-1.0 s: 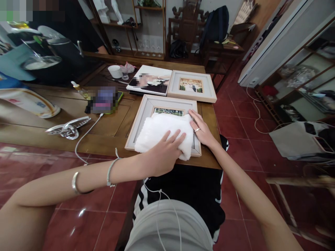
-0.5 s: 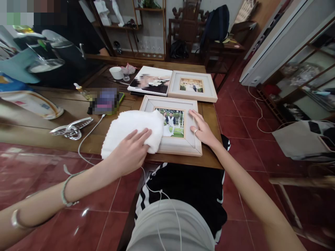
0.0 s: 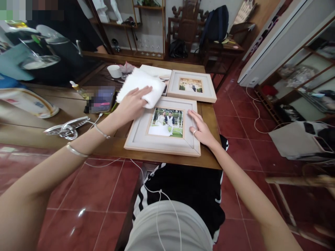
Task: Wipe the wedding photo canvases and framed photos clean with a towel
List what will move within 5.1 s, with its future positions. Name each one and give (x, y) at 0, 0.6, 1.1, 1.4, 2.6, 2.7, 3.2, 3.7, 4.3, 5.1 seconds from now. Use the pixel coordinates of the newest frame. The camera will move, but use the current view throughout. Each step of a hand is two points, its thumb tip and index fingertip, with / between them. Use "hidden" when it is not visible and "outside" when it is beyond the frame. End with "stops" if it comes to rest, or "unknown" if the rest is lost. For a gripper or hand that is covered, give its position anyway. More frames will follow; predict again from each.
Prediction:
white towel: (140, 88) (135, 116) (136, 124) (143, 103) (167, 119) (168, 127) (153, 126) (164, 119) (131, 115) (134, 131)
left hand: (141, 105)/(151, 103) (140, 129)/(141, 132) (149, 137)/(150, 136) (159, 112)/(158, 110) (180, 136)/(181, 132) (180, 141)/(182, 138) (162, 141)/(166, 140) (168, 135)/(175, 134) (122, 121)/(129, 128) (138, 145)/(147, 145)
right hand: (192, 128)/(187, 111) (192, 128)/(186, 112) (191, 128)/(180, 117) (190, 127)/(180, 118) (191, 120)/(186, 110) (191, 120)/(186, 110) (189, 124)/(185, 112) (191, 122)/(186, 112) (191, 124)/(185, 111) (192, 125)/(185, 112)

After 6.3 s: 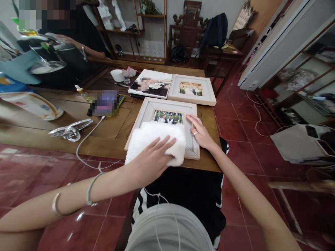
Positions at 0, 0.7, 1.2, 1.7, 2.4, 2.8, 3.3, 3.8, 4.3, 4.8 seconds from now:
white towel: (156, 144) (164, 129) (167, 129) (139, 144) (175, 106) (163, 106) (129, 125) (162, 114) (169, 122) (148, 137)
left hand: (166, 163)/(171, 161) (176, 145)/(179, 142) (179, 143)/(182, 140) (154, 157)/(161, 157) (186, 110)/(185, 113) (166, 115)/(172, 116) (142, 134)/(147, 137) (172, 127)/(178, 122) (178, 138)/(184, 134) (156, 153)/(165, 151)

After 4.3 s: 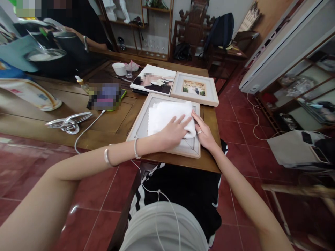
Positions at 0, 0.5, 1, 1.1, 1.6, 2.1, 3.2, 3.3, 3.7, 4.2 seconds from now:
white towel: (171, 120) (150, 134) (150, 107) (157, 112) (156, 136) (152, 104) (143, 114) (148, 115) (161, 144) (160, 107)
left hand: (180, 137)/(185, 133) (157, 151)/(166, 149) (158, 123)/(166, 120) (163, 127)/(171, 124) (156, 151)/(167, 152) (158, 119)/(165, 117) (155, 126)/(160, 123) (159, 129)/(163, 126) (168, 164)/(175, 163) (174, 121)/(177, 116)

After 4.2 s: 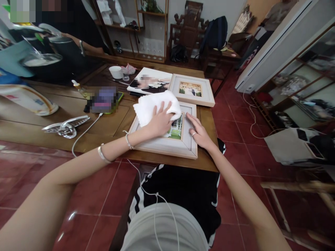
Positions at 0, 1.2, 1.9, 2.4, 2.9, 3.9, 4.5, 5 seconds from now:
white towel: (157, 109) (147, 130) (157, 120) (167, 123) (118, 123) (115, 132) (118, 131) (118, 131)
framed wedding photo with green lawn: (165, 125) (165, 125) (165, 125) (165, 125) (166, 124) (185, 130) (230, 126) (227, 107)
framed wedding photo with golden backdrop: (191, 89) (191, 89) (191, 89) (191, 89) (191, 89) (191, 89) (192, 85) (195, 95)
left hand: (171, 122)/(174, 117) (152, 147)/(149, 150) (161, 131)/(173, 129) (166, 134)/(178, 134) (114, 135)/(134, 134) (119, 149)/(125, 153) (183, 104)/(191, 94) (191, 111)/(193, 111)
right hand: (190, 131)/(184, 114) (191, 130)/(185, 114) (190, 130)/(185, 115) (190, 129)/(187, 113) (190, 128)/(193, 110) (212, 150)/(212, 140) (262, 162)/(266, 155) unknown

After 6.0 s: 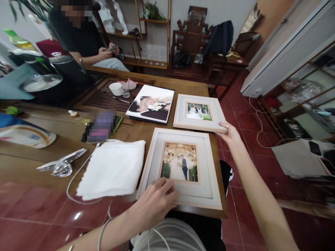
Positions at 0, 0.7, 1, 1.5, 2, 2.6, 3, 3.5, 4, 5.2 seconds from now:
white towel: (114, 169) (114, 169) (114, 169) (114, 169) (114, 169) (113, 165) (111, 165) (128, 113) (147, 130) (137, 195)
framed wedding photo with golden backdrop: (180, 162) (179, 158) (179, 159) (178, 165) (168, 181) (176, 166) (177, 167) (172, 170) stops
left hand: (174, 203)/(174, 201) (169, 195)/(173, 189) (172, 195)/(174, 187) (174, 197)/(171, 188) (154, 202)/(156, 200) (126, 181)/(124, 183) (118, 174)/(125, 170) (138, 134)/(147, 129) (150, 143)/(158, 137) (141, 220)/(151, 216)
right hand: (219, 123)/(221, 120) (213, 123)/(214, 118) (213, 123)/(215, 117) (214, 123)/(217, 118) (203, 146)/(204, 136) (202, 164)/(208, 150) (203, 158)/(209, 145) (202, 159)/(210, 147) (201, 160)/(203, 148) (199, 161)/(202, 148)

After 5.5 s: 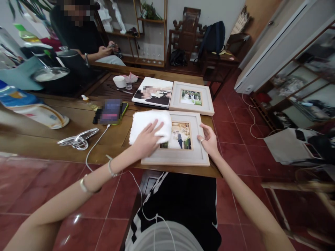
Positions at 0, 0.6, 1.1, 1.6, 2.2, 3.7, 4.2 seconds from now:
white towel: (150, 127) (150, 158) (155, 118) (156, 156) (160, 118) (175, 159) (184, 118)
left hand: (158, 142)/(163, 138) (160, 176)/(164, 171) (166, 130)/(168, 124) (166, 176)/(172, 170) (171, 130)/(173, 123) (182, 176)/(186, 173) (189, 127)/(195, 126)
right hand: (198, 136)/(201, 126) (198, 135)/(201, 126) (198, 136)/(194, 127) (195, 141)/(189, 132) stops

